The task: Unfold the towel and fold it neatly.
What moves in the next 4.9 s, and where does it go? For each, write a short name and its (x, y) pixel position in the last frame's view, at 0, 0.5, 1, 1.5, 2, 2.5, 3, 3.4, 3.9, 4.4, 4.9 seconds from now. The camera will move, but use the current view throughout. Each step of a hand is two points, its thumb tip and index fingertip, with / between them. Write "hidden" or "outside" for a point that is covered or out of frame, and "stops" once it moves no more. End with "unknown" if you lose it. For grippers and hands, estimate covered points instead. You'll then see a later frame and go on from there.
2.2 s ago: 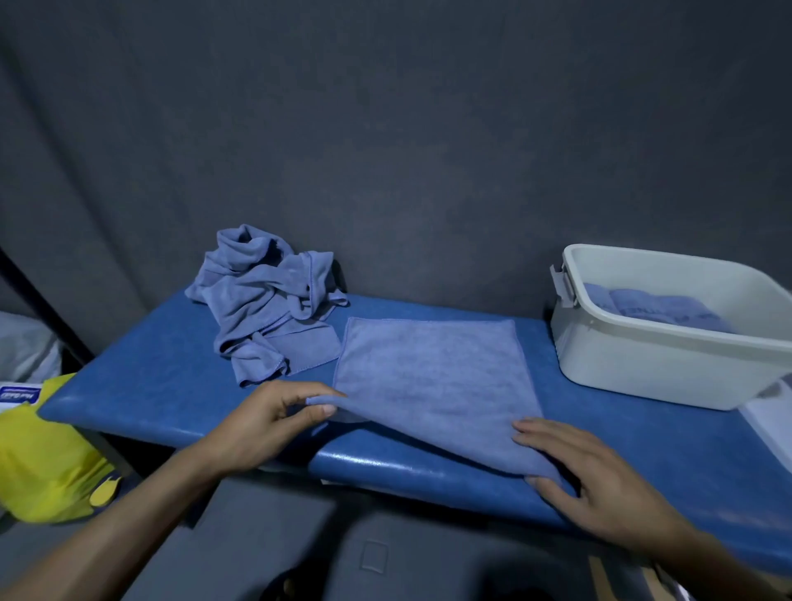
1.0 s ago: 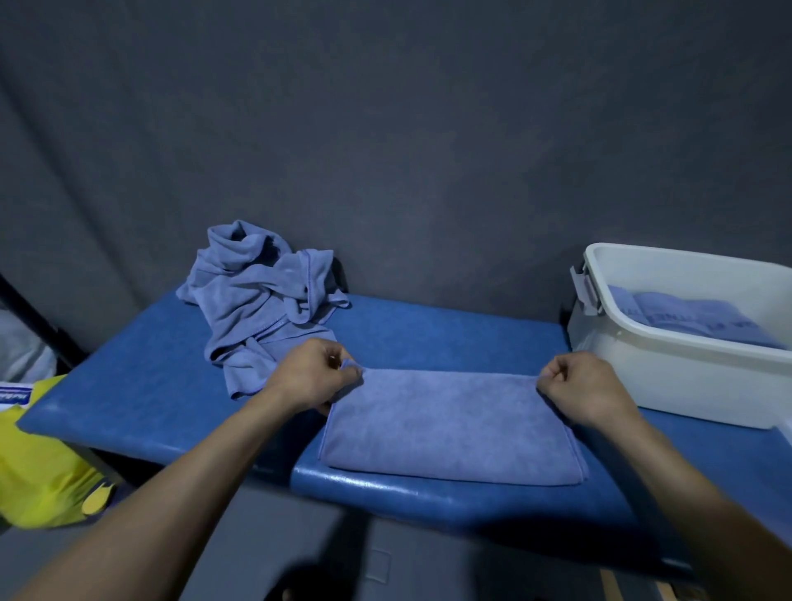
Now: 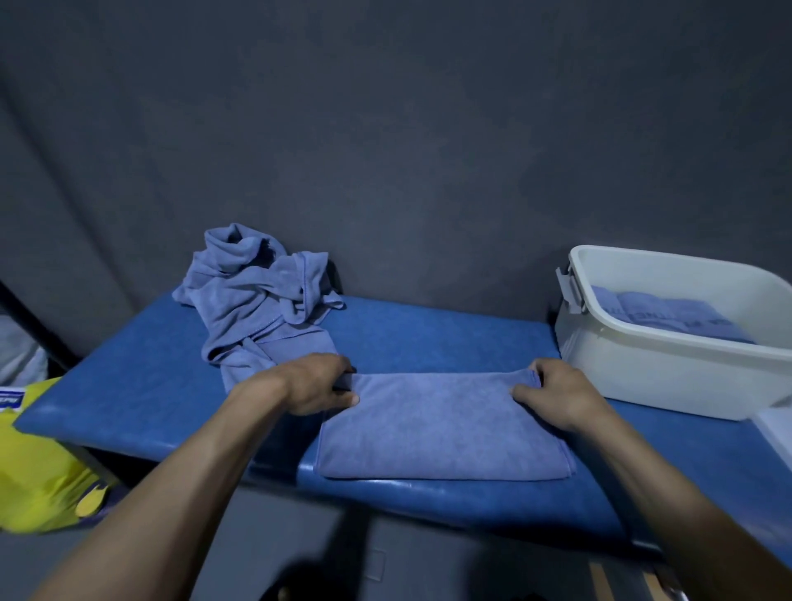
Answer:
blue microfiber towel: (445, 425) (442, 434) (438, 435) (441, 435) (440, 436) (439, 435) (451, 418) (422, 369) (414, 454) (428, 424) (405, 420)
left hand: (358, 395)/(348, 377) (391, 388)/(387, 371) (382, 372)/(386, 361) (384, 364)/(388, 352) (390, 363)/(393, 351) (390, 354)/(394, 340) (383, 388)/(381, 386) (352, 313)/(313, 346) (352, 303)/(320, 302) (352, 296)/(339, 284) (361, 295)/(368, 292)
right hand: (517, 389)/(534, 393) (391, 381)/(393, 363) (402, 369)/(404, 363) (404, 363)/(404, 356) (401, 366)/(404, 362) (405, 369)/(411, 360) (429, 332)/(432, 330) (481, 259)/(486, 253) (508, 318)/(477, 276) (545, 300)/(536, 279) (457, 306)/(458, 295)

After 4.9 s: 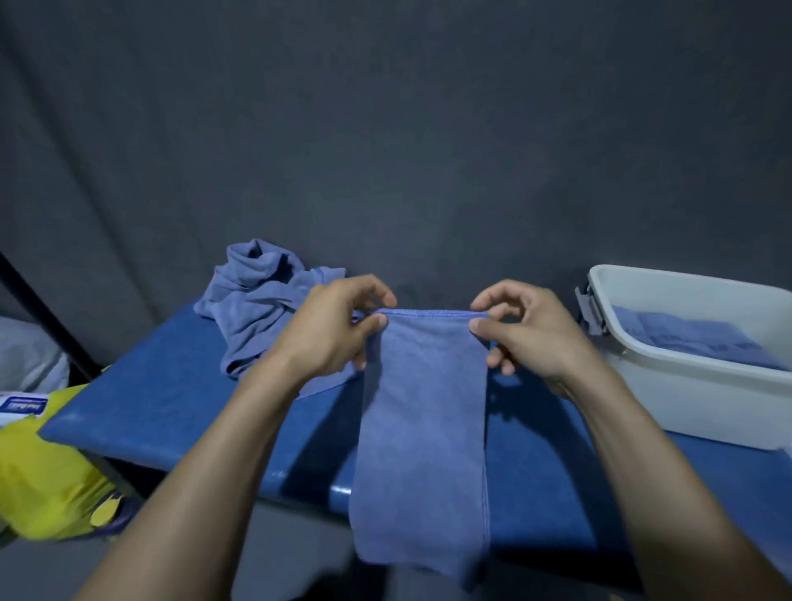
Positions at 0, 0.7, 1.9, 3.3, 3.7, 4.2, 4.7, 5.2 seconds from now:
blue microfiber towel: (423, 440) (424, 420) (424, 429) (426, 419) (425, 407) stops
left hand: (380, 313)/(387, 310) (407, 469)/(399, 449) (375, 517)/(366, 497) (377, 497)/(391, 474) (387, 422)/(375, 442) (385, 415)/(373, 420) (392, 452)/(395, 417) (383, 432)/(383, 435)
right hand: (476, 326)/(477, 314) (459, 452)/(479, 442) (465, 512)/(484, 512) (471, 502)/(458, 480) (470, 430)/(495, 453) (466, 416)/(473, 416) (461, 460)/(453, 430) (480, 439)/(475, 444)

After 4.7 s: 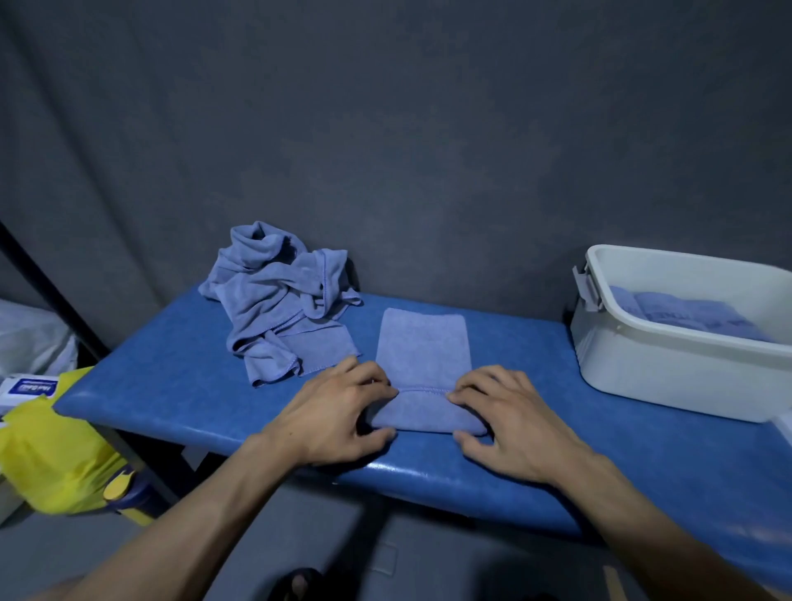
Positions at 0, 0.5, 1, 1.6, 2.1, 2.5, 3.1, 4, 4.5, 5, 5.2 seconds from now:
blue microfiber towel: (424, 374) (428, 376) (426, 383) (425, 380) (426, 377) (427, 392) (420, 377) (483, 365) (553, 343) (671, 313) (675, 278)
left hand: (393, 423)/(396, 391) (384, 404)/(384, 407) (380, 380)/(363, 403) (381, 378)/(366, 379) (384, 403)/(398, 375) (387, 386)/(366, 398) (381, 354)/(370, 365) (453, 373)/(438, 360) (545, 341)/(531, 356) (666, 310)/(637, 325) (670, 287)/(660, 289)
right hand: (459, 430)/(452, 404) (478, 411)/(473, 416) (478, 388)/(498, 402) (473, 378)/(483, 378) (466, 417)/(452, 378) (471, 396)/(473, 404) (465, 357)/(471, 370) (513, 326)/(496, 330) (569, 289)/(561, 288) (673, 283)/(652, 280) (669, 285)/(650, 277)

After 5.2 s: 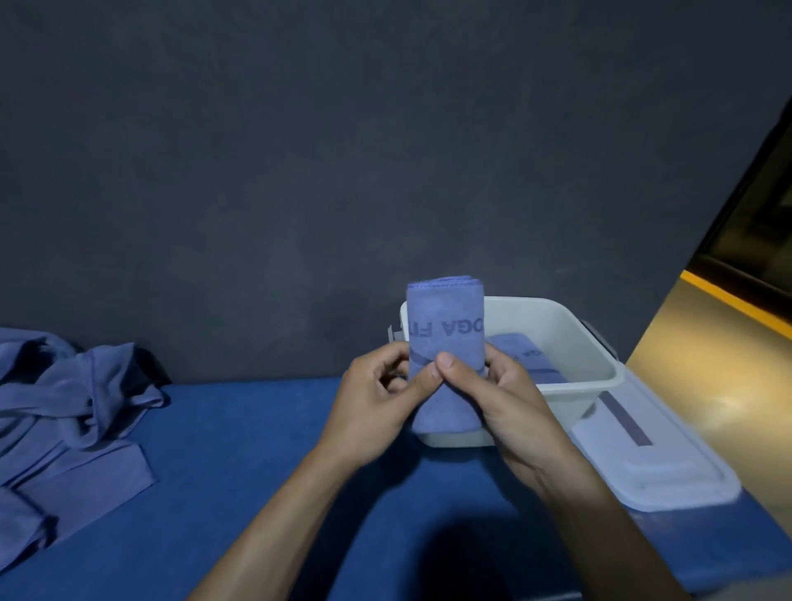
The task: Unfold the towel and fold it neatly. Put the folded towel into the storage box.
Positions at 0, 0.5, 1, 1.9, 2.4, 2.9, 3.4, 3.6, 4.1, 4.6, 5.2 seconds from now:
blue microfiber towel: (447, 352) (471, 322) (443, 351) (438, 352) stops
blue microfiber towel: (59, 444) (59, 444) (59, 444) (59, 444) (59, 444) (64, 428) (89, 457) (108, 449) (144, 466) (164, 526) (191, 570)
left hand: (441, 364)/(441, 361) (397, 341)/(411, 342) (405, 368)/(409, 344) (405, 368)/(409, 347) (367, 389)/(371, 364) (85, 479)/(78, 460) (116, 464)/(89, 499) (58, 435)/(42, 403) (123, 390)/(128, 429) (121, 405)/(135, 464) (168, 503)/(162, 512)
right hand: (443, 360)/(435, 345) (459, 306)/(443, 315) (427, 335)/(427, 356) (443, 383)/(429, 329) (421, 350)/(411, 323) (195, 474)/(188, 470) (181, 503)/(175, 480) (173, 517)/(161, 478) (174, 460)/(191, 423) (192, 474)/(173, 433) (185, 459)/(181, 498)

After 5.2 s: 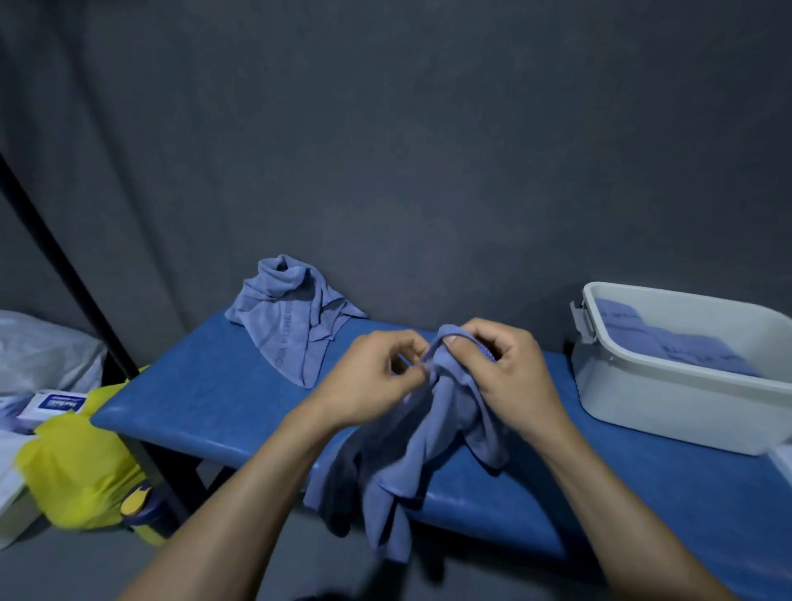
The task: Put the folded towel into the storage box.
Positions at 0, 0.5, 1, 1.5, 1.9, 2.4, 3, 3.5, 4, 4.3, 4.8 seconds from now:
blue microfiber towel: (411, 434) (451, 399) (416, 436) (386, 393) (401, 390) (454, 462) (452, 460) (401, 423) (432, 431) (411, 419) (419, 422)
left hand: (426, 369)/(427, 372) (327, 343)/(333, 353) (425, 364)/(433, 389) (337, 292)/(335, 319) (361, 285)/(370, 302) (437, 373)/(449, 388) (423, 331)/(425, 346) (320, 282)/(332, 294) (334, 304)/(341, 324) (319, 285)/(328, 306) (319, 299)/(324, 316)
right hand: (450, 339)/(450, 361) (573, 285)/(561, 286) (445, 343)/(423, 358) (504, 339)/(504, 365) (511, 368)/(510, 369) (489, 332)/(489, 338) (459, 368)/(457, 349) (517, 406)/(539, 420) (552, 335)/(559, 331) (542, 352)/(537, 343) (539, 336)/(530, 330)

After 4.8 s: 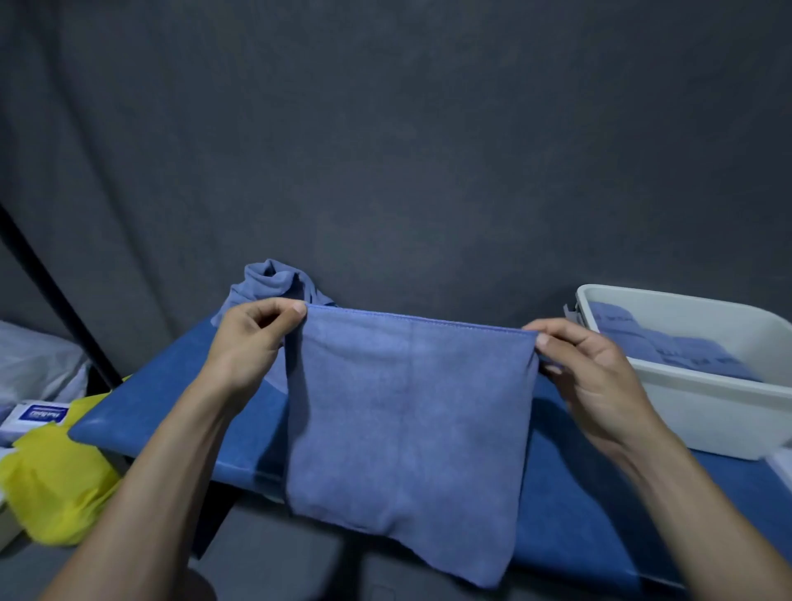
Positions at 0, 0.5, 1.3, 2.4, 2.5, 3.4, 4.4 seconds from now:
blue microfiber towel: (408, 434) (416, 444) (445, 454) (474, 430) (476, 428) (471, 420) (455, 450)
left hand: (304, 306)/(309, 324) (338, 322)/(346, 319) (427, 374)/(422, 369) (367, 374)/(348, 396) (365, 374)/(354, 397) (314, 352)/(312, 351) (334, 342)/(317, 343)
right hand: (531, 343)/(521, 337) (524, 374)/(541, 385) (463, 331)/(460, 331) (586, 289)/(587, 290) (591, 289)/(591, 293) (619, 303)/(610, 310) (580, 321)/(581, 325)

